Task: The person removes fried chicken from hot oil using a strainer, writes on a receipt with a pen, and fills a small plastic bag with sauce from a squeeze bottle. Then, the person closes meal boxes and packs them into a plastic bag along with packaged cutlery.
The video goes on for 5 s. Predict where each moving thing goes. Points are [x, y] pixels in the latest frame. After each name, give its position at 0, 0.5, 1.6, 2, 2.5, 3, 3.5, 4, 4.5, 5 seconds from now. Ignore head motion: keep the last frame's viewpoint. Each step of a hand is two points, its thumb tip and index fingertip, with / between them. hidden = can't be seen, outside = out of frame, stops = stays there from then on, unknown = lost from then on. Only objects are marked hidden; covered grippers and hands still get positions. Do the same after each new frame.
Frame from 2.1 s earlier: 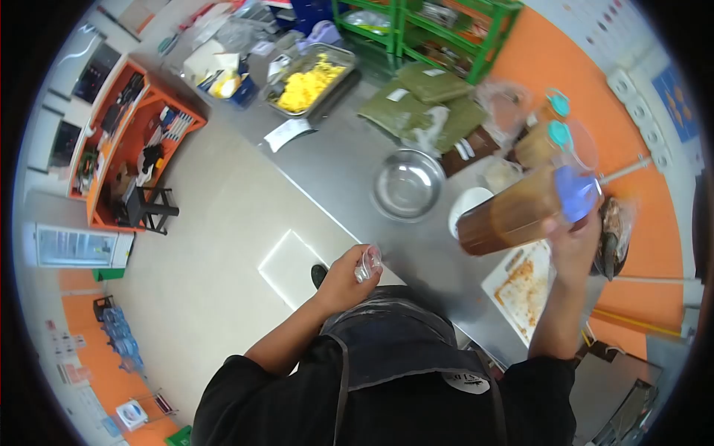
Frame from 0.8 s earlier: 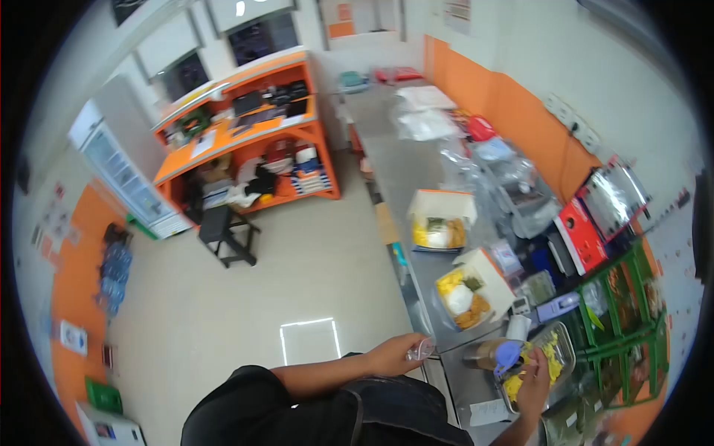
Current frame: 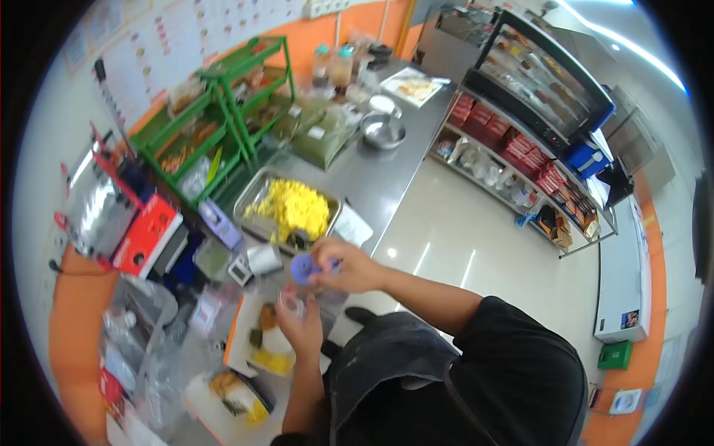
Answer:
sauce squeeze bottle with purple cap: [305, 273] [308, 275] [305, 276] [311, 275] [333, 283] [365, 234] [380, 201] [375, 203] [385, 187] [364, 162]
small clear zip bag: [291, 303] [295, 299] [293, 299] [292, 330] [298, 315] [332, 297] [344, 273] [341, 268] [346, 277] [329, 250]
left hand: [312, 293]/[291, 283] [317, 288]/[294, 282] [310, 286]/[284, 280] [309, 328]/[280, 308] [313, 321]/[285, 305] [354, 302]/[324, 284] [364, 276]/[336, 255] [358, 268]/[332, 259] [368, 262]/[340, 255] [342, 233]/[315, 237]
right hand: [316, 274]/[330, 266] [325, 260]/[324, 281] [357, 266]/[339, 289] [318, 255]/[301, 263] [337, 249]/[318, 259] [375, 210]/[366, 204] [375, 197]/[400, 157] [382, 183]/[386, 163] [388, 177]/[373, 182] [353, 243]/[345, 229]

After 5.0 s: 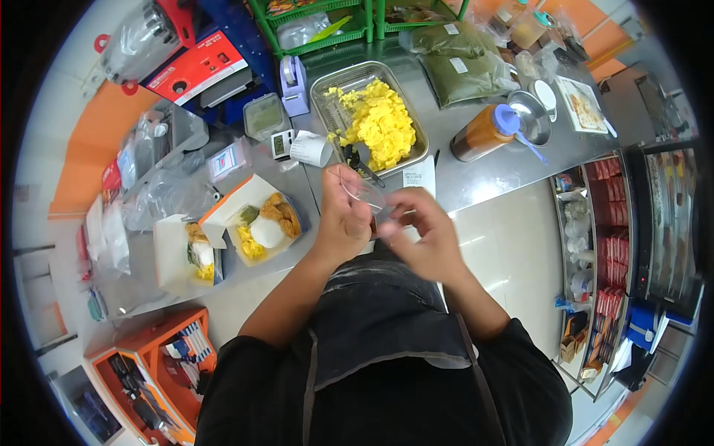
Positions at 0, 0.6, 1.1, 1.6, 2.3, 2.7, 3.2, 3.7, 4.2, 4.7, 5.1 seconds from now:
small clear zip bag: [366, 198] [351, 202] [322, 213] [328, 261] [262, 218] stops
small clear zip bag: hidden hidden hidden hidden hidden hidden hidden hidden [242, 159] [255, 137] [235, 153]
curled paper receipt: [311, 149] [311, 149] [311, 149] [311, 149] [311, 149] [306, 148] [295, 154] [308, 148] stops
left hand: [381, 202]/[356, 177] [305, 198]/[319, 190] [289, 205]/[297, 197] [287, 261]/[289, 253] [242, 249]/[239, 236] [267, 261]/[267, 253] [187, 178]/[187, 166] [224, 174]/[222, 144] [222, 177]/[224, 148] [220, 168]/[219, 130] [239, 136]/[243, 138]
right hand: [385, 221]/[391, 199] [355, 200]/[360, 194] [331, 230]/[339, 218] [312, 267]/[305, 256] [264, 207]/[264, 200] [310, 157]/[312, 152] [261, 144]/[261, 140] [242, 151]/[243, 153] [238, 160]/[239, 152] [273, 138]/[278, 136] [235, 157]/[236, 130]

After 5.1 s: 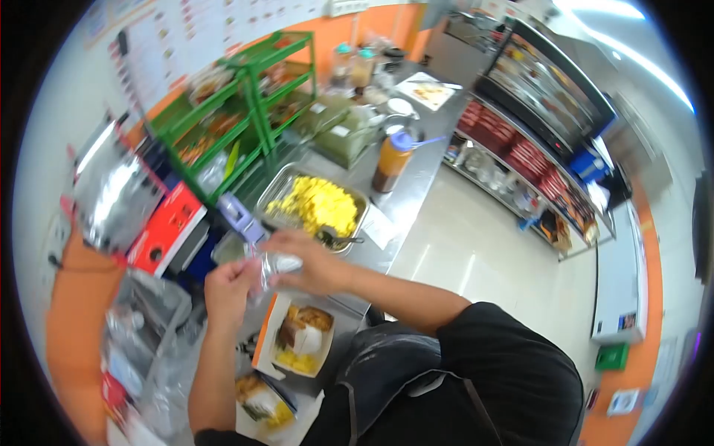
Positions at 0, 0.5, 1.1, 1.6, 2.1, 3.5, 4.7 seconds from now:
small clear zip bag: [266, 271] [352, 263] [475, 281] [503, 250] [481, 199] [461, 165] [455, 187]
left hand: [255, 259]/[255, 263] [227, 298]/[207, 278] [471, 272]/[470, 275] [498, 245]/[495, 247] [484, 197]/[480, 200] [458, 168]/[458, 170] [457, 190]/[462, 196]
right hand: [274, 268]/[266, 245] [361, 261]/[357, 260] [490, 289]/[489, 278] [514, 251]/[509, 248] [487, 199]/[484, 203] [470, 169]/[469, 167] [462, 185]/[458, 183]

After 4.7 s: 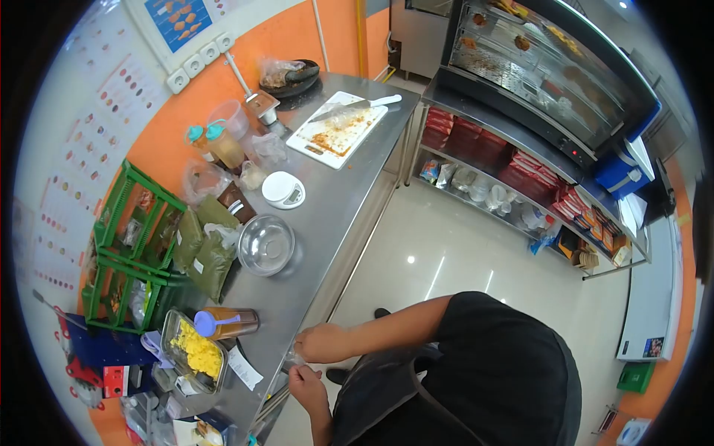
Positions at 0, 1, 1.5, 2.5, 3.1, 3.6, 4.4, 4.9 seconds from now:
sauce squeeze bottle with purple cap: [226, 323] [226, 323] [225, 303] [160, 340] [166, 329] [231, 301] [222, 304] [222, 304]
small clear zip bag: [295, 359] [238, 409] [209, 379] [207, 374] [206, 366] [216, 380] outside outside
left hand: [300, 360]/[309, 367] [242, 412]/[224, 403] [212, 376]/[203, 372] [210, 372]/[201, 365] [211, 365]/[199, 359] [217, 376]/[208, 374] outside outside
right hand: [309, 353]/[307, 347] [241, 406]/[235, 395] [231, 290]/[223, 305] [154, 330]/[153, 297] [160, 313]/[163, 285] [231, 287]/[233, 303] outside outside

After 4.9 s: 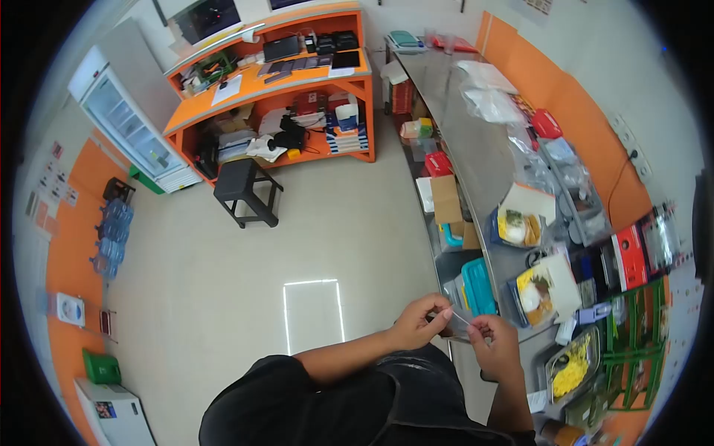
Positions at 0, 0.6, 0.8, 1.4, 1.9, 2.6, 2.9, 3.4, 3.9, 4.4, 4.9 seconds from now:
small clear zip bag: [457, 323] [489, 219] [502, 211] [506, 209] [524, 206] [519, 202] [519, 202] [519, 202] hidden hidden hidden
orange and navy meal box: [521, 221] [521, 221] [521, 221] [521, 221] [522, 215] [513, 218] [513, 219] [510, 210] [505, 209] stops
left hand: [448, 311]/[449, 310] [485, 212]/[485, 209] [497, 202]/[496, 201] [505, 207]/[507, 204] [509, 192]/[512, 188] [507, 182]/[512, 180] [509, 188]/[513, 185] [511, 174]/[516, 177] [497, 192]/[506, 184] [494, 188]/[502, 183] [482, 198]/[497, 194]
right hand: [472, 326]/[475, 322] [498, 220]/[500, 216] [507, 212]/[509, 208] [514, 215]/[516, 209] [531, 217]/[529, 212] [538, 229]/[541, 233] [542, 235]/[546, 236] [534, 230]/[542, 227] [525, 227]/[535, 225] [511, 232]/[526, 222] [501, 233]/[510, 224]

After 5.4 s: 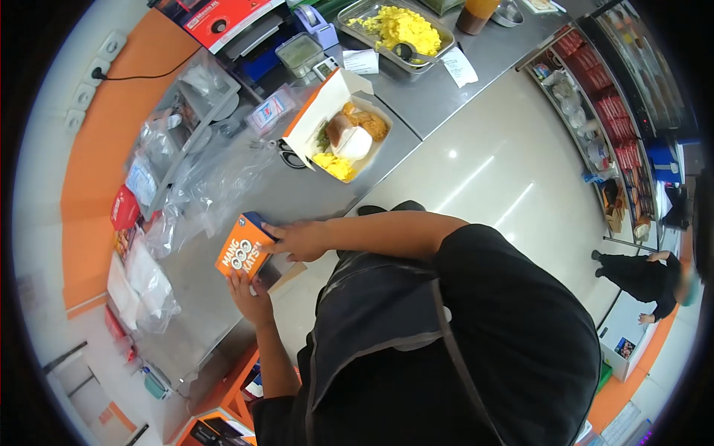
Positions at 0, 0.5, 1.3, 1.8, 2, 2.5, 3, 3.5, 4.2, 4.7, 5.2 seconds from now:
orange and navy meal box: [341, 132] [343, 132] [346, 150] [350, 147] [351, 149] [350, 152] [352, 156] [351, 158] [332, 158] stops
left hand: [255, 275]/[244, 266] [309, 154]/[309, 153] [324, 171]/[309, 148] [315, 165]/[315, 141] [313, 168]/[314, 144] [325, 176]/[310, 148] [325, 184]/[311, 154] [341, 194]/[335, 177] [348, 177]/[320, 147] stops
right hand: [283, 253]/[267, 245] [359, 79]/[354, 67] [389, 132]/[378, 110] [396, 140]/[381, 116] [395, 135]/[383, 107] [393, 137]/[380, 116] [396, 147]/[378, 120] [394, 164]/[374, 144] [325, 19]/[325, 27] [321, 25]/[324, 25] [320, 54]/[323, 55]

